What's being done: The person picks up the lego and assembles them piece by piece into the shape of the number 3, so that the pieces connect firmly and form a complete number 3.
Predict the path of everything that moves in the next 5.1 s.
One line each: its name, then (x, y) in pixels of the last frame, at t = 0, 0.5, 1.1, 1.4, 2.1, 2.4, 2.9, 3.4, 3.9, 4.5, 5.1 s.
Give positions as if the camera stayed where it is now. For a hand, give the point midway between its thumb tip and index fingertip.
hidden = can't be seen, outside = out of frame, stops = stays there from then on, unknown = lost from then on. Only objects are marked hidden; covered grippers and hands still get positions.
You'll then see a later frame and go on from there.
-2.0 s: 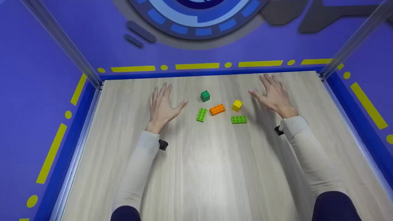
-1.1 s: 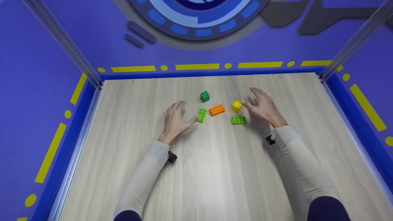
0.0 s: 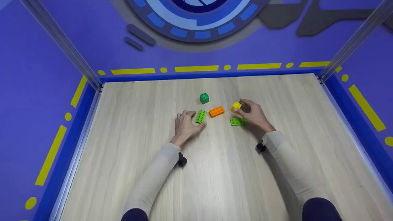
light green flat brick: (201, 117) (200, 116) (201, 116) (201, 116) (200, 120) (201, 123) (202, 125) (203, 128) (204, 131) stops
yellow square brick: (236, 107) (236, 108) (238, 106) (240, 105) (242, 107) (242, 107) (239, 109) (236, 112) (233, 113) (226, 117) (220, 120)
left hand: (203, 120) (204, 120) (205, 119) (203, 120) (202, 123) (203, 125) (204, 128) (205, 131) (206, 134) stops
right hand: (239, 107) (238, 109) (241, 106) (243, 106) (244, 108) (244, 108) (242, 109) (238, 113) (235, 115) (228, 119) (223, 121)

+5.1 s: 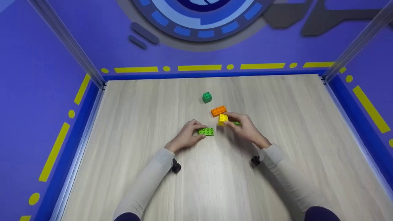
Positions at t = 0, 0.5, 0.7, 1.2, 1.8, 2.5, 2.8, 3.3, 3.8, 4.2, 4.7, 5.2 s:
yellow square brick: (223, 120) (218, 122) (216, 124) (214, 125) (212, 126) stops
right hand: (225, 120) (220, 123) (219, 124) (216, 126) (214, 127) (213, 129) stops

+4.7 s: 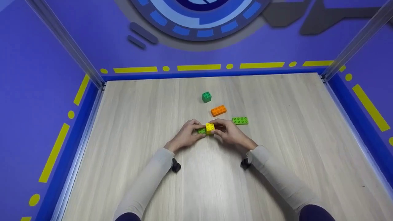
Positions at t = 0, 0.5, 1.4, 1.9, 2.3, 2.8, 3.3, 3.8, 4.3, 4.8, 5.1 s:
right hand: (212, 130) (212, 130) (212, 130) (212, 131) (212, 131) (212, 131) (215, 124) (219, 117) (220, 113) stops

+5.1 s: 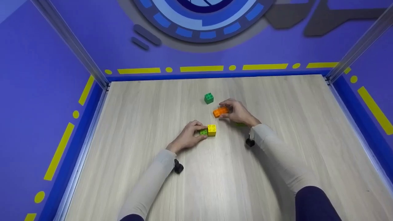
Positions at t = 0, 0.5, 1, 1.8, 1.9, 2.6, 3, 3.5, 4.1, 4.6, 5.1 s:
orange rectangular brick: (220, 112) (220, 113) (220, 113) (221, 111) (221, 111) (219, 112) (217, 114) (213, 115) (210, 119) (209, 122) (209, 125)
right hand: (221, 113) (221, 114) (221, 115) (222, 114) (222, 114) (221, 114) (218, 116) (215, 119) (211, 122) (210, 125) (210, 127)

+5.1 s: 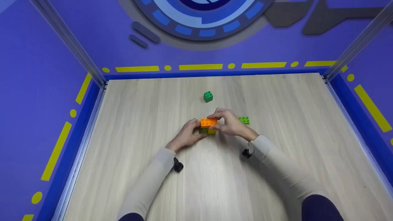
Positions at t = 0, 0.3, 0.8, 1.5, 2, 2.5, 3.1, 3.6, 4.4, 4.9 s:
orange rectangular brick: (209, 123) (209, 124) (208, 125) (208, 125) (208, 126) (209, 126) (213, 127) stops
right hand: (210, 125) (210, 126) (210, 128) (210, 128) (210, 128) (211, 129) (215, 130) (215, 130) (218, 130) (221, 132)

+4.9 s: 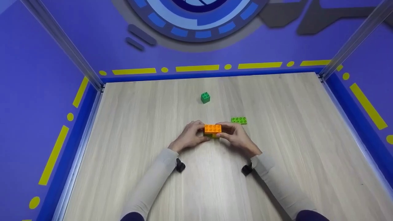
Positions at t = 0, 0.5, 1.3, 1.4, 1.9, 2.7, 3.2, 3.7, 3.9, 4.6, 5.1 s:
left hand: (212, 137) (208, 129) (204, 111) (204, 110) (205, 102) (208, 99) stops

